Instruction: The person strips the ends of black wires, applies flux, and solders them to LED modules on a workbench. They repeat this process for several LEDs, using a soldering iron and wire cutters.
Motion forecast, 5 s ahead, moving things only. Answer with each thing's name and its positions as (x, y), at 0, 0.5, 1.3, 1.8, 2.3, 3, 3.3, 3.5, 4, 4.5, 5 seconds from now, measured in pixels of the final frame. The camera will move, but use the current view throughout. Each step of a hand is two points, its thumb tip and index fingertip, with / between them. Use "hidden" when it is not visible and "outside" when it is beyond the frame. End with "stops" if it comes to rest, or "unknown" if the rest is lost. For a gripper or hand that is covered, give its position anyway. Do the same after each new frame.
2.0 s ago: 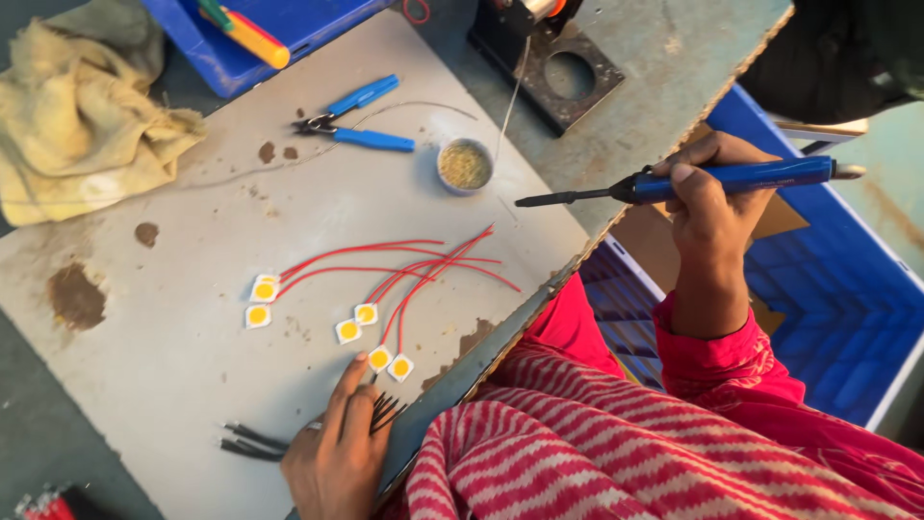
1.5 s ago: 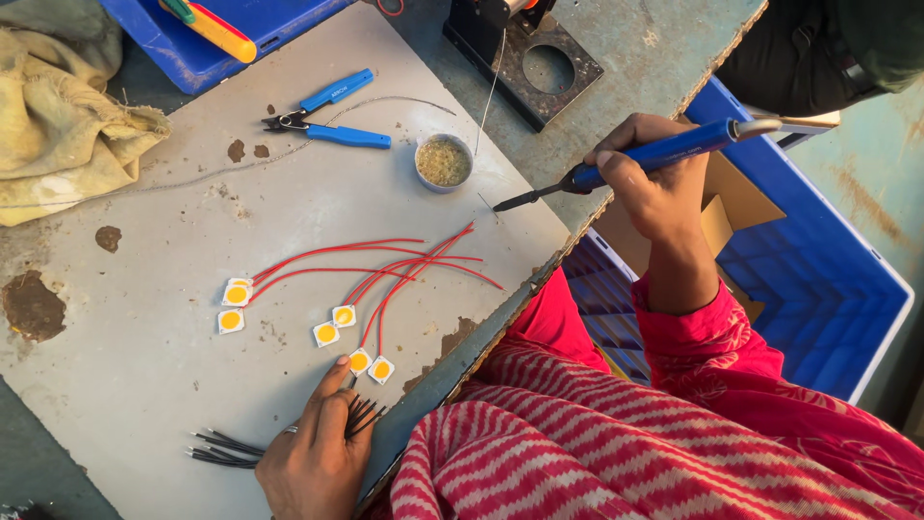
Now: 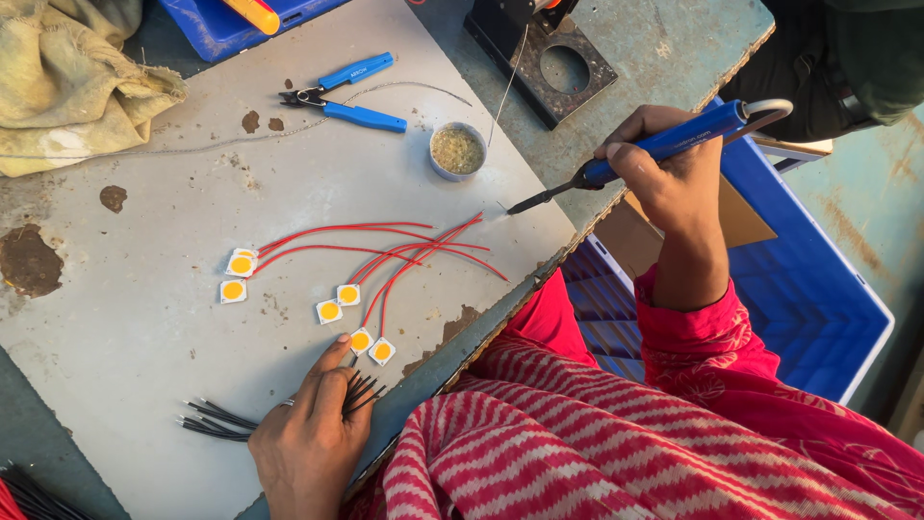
blue soldering iron: (642, 152) (658, 140) (628, 164) (509, 282) (479, 294) (488, 292) (484, 297) (489, 294) (511, 271) (435, 280) (383, 282)
small bunch of black wires: (257, 426) (256, 427) (261, 420) (253, 427) (247, 432) (250, 430) (250, 430) (253, 429) (254, 426) (252, 413) (244, 398)
LED module with red wire: (360, 341) (360, 341) (360, 341) (360, 341) (360, 341) (360, 341) (360, 341) (360, 341) (360, 341) (342, 307) (338, 298)
LED module with red wire: (381, 351) (381, 351) (381, 351) (381, 351) (381, 351) (381, 351) (381, 351) (381, 351) (381, 351) (381, 351) (368, 333)
left hand: (354, 378)/(340, 390) (353, 377)/(338, 388) (358, 380)/(342, 373) (361, 378)/(341, 380) (358, 383)/(338, 381) (356, 383)/(339, 383) (357, 383)/(340, 379) (359, 391)/(342, 376) (354, 385)/(342, 373) (344, 372)/(330, 355) (321, 341)/(312, 327)
right hand: (622, 152)/(615, 152) (638, 135)/(626, 144) (658, 139)/(656, 139) (488, 287)/(477, 281) (461, 309)/(449, 302) (467, 306)/(457, 301) (460, 315)/(451, 309) (466, 309)/(454, 302) (485, 279)/(477, 268) (444, 318)/(425, 301) (387, 320)/(374, 303)

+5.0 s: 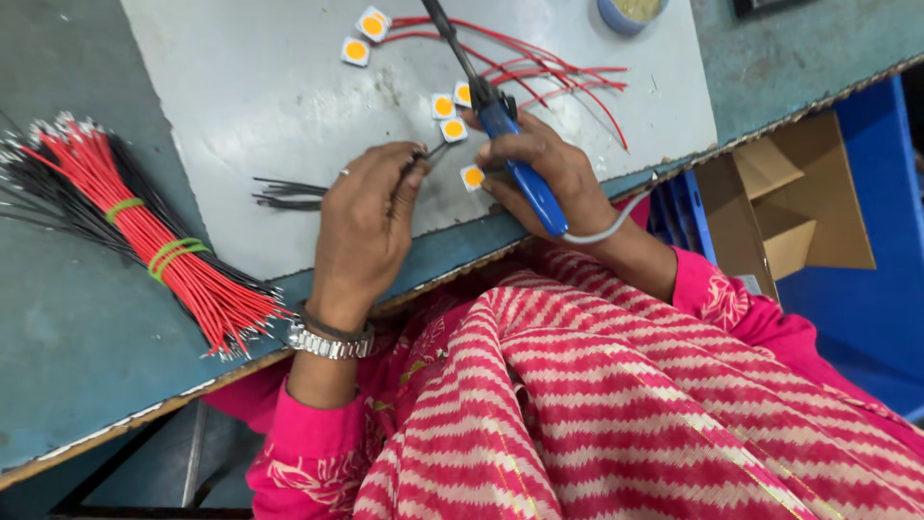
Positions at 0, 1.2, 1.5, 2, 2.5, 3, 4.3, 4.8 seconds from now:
blue soldering iron: (502, 133) (495, 122) (488, 135) (485, 148) (607, 137) (673, 180) (638, 199) (650, 207)
small bunch of black wires: (329, 195) (345, 221) (345, 223) (342, 219) (343, 218) (342, 221) (352, 225) (352, 224)
LED module with red wire: (453, 130) (465, 161) stops
LED module with red wire: (474, 176) (465, 180) (468, 188) (471, 194) stops
left hand: (419, 170)/(414, 152) (431, 219)/(427, 207) (439, 228)/(436, 213) (439, 230)/(431, 214) (440, 231)/(439, 203) (442, 235)/(432, 222) (456, 244)/(443, 226) (454, 239)/(443, 227)
right hand: (484, 181)/(490, 148) (470, 187)/(488, 130) (473, 201)/(482, 152) (476, 203)/(478, 156) (591, 158)/(606, 98) (628, 173)/(629, 174) (575, 197)/(587, 194) (587, 206)/(594, 201)

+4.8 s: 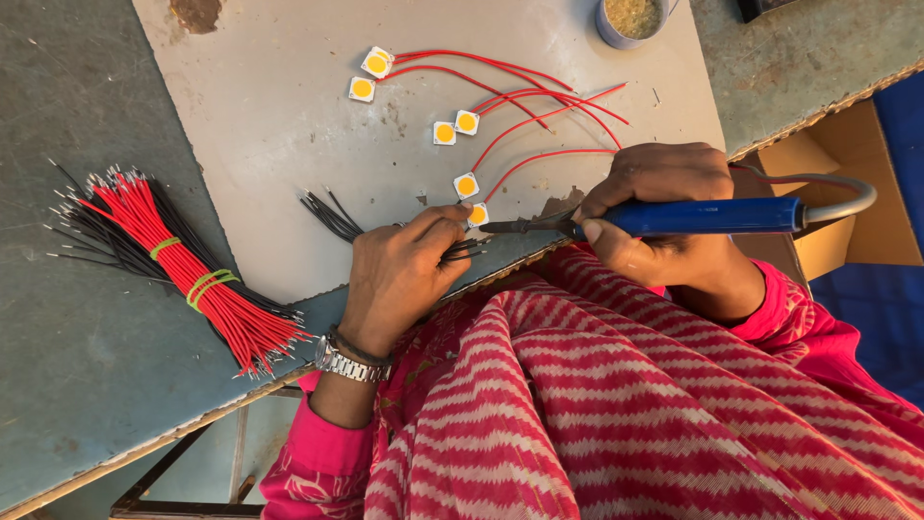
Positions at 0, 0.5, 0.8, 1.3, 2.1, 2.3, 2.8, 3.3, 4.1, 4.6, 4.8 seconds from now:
blue soldering iron: (647, 218) (665, 200) (736, 138) (576, 81) outside outside outside (491, 72) (457, 136) (449, 174) (465, 171)
small bunch of black wires: (368, 241) (370, 239) (371, 248) (331, 246) (342, 240) (342, 239) (176, 114) (179, 159) (339, 261) (334, 278) (335, 274)
LED module with red wire: (465, 185) (465, 185) (465, 185) (378, 128) (398, 137) (390, 143) (310, 87) (204, 13) stops
LED module with red wire: (476, 215) (476, 215) (474, 209) (446, 175) (417, 122) (408, 124) (334, 53) outside outside hidden hidden
LED module with red wire: (377, 64) (377, 64) (377, 64) (377, 64) (377, 64) (377, 64) (377, 64) (381, 120) (435, 162) (423, 202) (421, 201)
LED module with red wire: (383, 55) (383, 55) (383, 55) (383, 55) (383, 55) (383, 55) (383, 55) (384, 111) (428, 163) stops
LED module with red wire: (361, 90) (361, 90) (361, 90) (361, 90) (361, 90) (361, 90) (361, 90) (380, 145) (445, 190) stops
LED module with red wire: (443, 133) (443, 133) (443, 133) (443, 133) (443, 133) (443, 133) (443, 133) (452, 124) (473, 140) (487, 152) hidden
LED module with red wire: (466, 121) (466, 121) (466, 121) (466, 121) (466, 121) (466, 121) (466, 121) (488, 147) (501, 153) (510, 157) (510, 159)
left hand: (464, 250)/(453, 239) (464, 251)/(453, 239) (457, 250)/(448, 242) (401, 194)/(386, 181) (416, 207)/(411, 191) (410, 197)/(407, 189) (273, 36)/(269, 47) (275, 75)/(269, 41) (418, 230)/(401, 228) (419, 247)/(408, 238) (420, 242)/(409, 234)
right hand: (585, 219)/(592, 213) (615, 200)/(620, 192) (727, 129)/(716, 117) (560, 114)/(562, 73) (471, 67)/outside (451, 58)/outside (504, 52)/outside (497, 109)/(478, 58) (453, 177)/(443, 131) (443, 218)/(435, 184) (448, 209)/(440, 178)

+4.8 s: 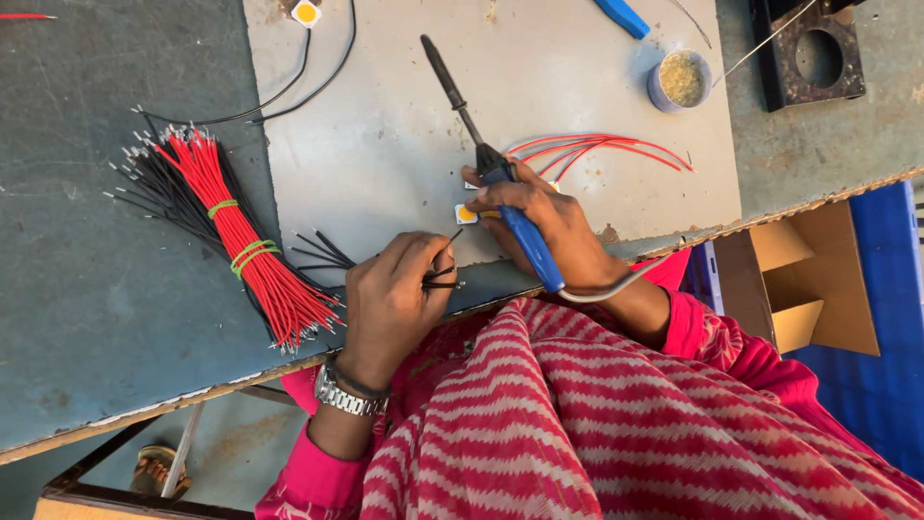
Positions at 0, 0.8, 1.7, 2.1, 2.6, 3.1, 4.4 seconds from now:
blue soldering iron: (505, 195) (537, 213) (621, 222) (617, 226) (609, 230) (602, 246) (639, 227)
LED module with red wire: (466, 214) (463, 237) stops
left hand: (449, 252)/(442, 243) (453, 270)/(440, 263) (451, 272)/(437, 269) (453, 273)/(438, 269) (454, 271)/(439, 265) (454, 275)/(440, 261) (452, 277)/(442, 256)
right hand: (480, 227)/(484, 197) (511, 227)/(516, 201) (586, 227)/(580, 219) (575, 230)/(570, 226) (565, 232)/(562, 228) (551, 246)/(555, 242) (593, 226)/(589, 215)

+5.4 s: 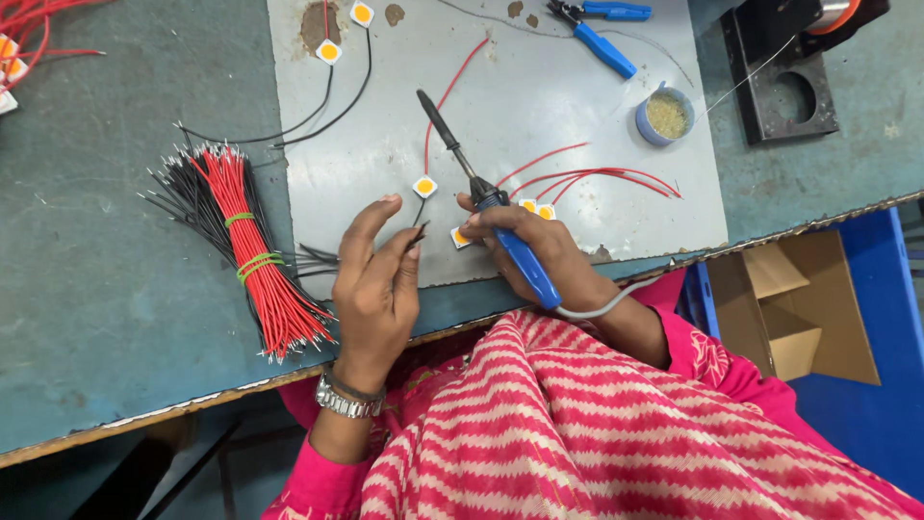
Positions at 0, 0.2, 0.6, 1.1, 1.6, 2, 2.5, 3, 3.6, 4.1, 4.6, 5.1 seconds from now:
blue soldering iron: (498, 220) (520, 212) (540, 211) (551, 215) (575, 207) (636, 221) (601, 242) (600, 251) (603, 246) (615, 247) (598, 248) (597, 249)
small bunch of black wires: (354, 263) (367, 276) (367, 285) (376, 297) (376, 299) (377, 298) (377, 297) (378, 294) (379, 291) stops
left hand: (416, 247)/(416, 226) (430, 260)/(428, 231) (440, 268)/(435, 257) (450, 272)/(443, 269) (452, 277)/(446, 271) (454, 275)/(445, 278) (456, 276)/(444, 278) (460, 276)/(448, 274) (463, 274)/(452, 263) (456, 269)/(449, 269) stops
right hand: (493, 235)/(482, 215) (505, 236)/(503, 210) (520, 243)/(523, 213) (528, 239)/(532, 213) (563, 232)/(562, 194) (605, 214)/(596, 204) (562, 242)/(562, 239) (559, 251)/(558, 244) (561, 249)/(559, 242) (572, 247)/(570, 238) (558, 250)/(557, 243) (557, 250)/(557, 244)

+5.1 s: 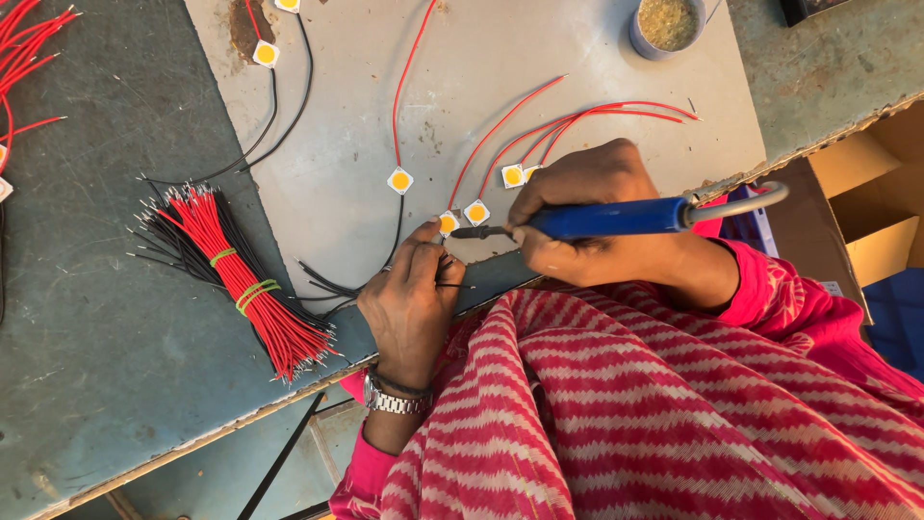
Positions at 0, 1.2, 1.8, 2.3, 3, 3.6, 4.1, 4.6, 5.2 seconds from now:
blue soldering iron: (570, 221) (608, 181) (602, 202) (624, 167) (486, 182) (475, 203) (485, 202) (663, 190) (613, 212)
small bunch of black wires: (368, 292) (367, 293) (368, 295) (364, 297) (365, 292) (372, 298) (375, 290) (387, 287) (391, 287)
LED module with red wire: (448, 222) (448, 222) (448, 222) (433, 216) (391, 178) stops
LED module with red wire: (476, 212) (476, 212) (476, 212) (476, 212) (464, 220) (455, 232) (460, 234) stops
left hand: (442, 252)/(433, 258) (446, 255)/(432, 257) (451, 259)/(433, 258) (433, 252)/(417, 246) (429, 254)/(422, 234) (443, 265)/(434, 265) (458, 271)/(443, 259) (466, 278)/(447, 268) (470, 280)/(451, 261)
right hand: (526, 231)/(526, 223) (585, 185)/(567, 162) (572, 203)/(568, 202) (606, 164)/(595, 151) (481, 222)/(471, 194) (470, 239)/(453, 209) (479, 233)/(466, 204) (645, 187)/(636, 159) (578, 219)/(574, 206)

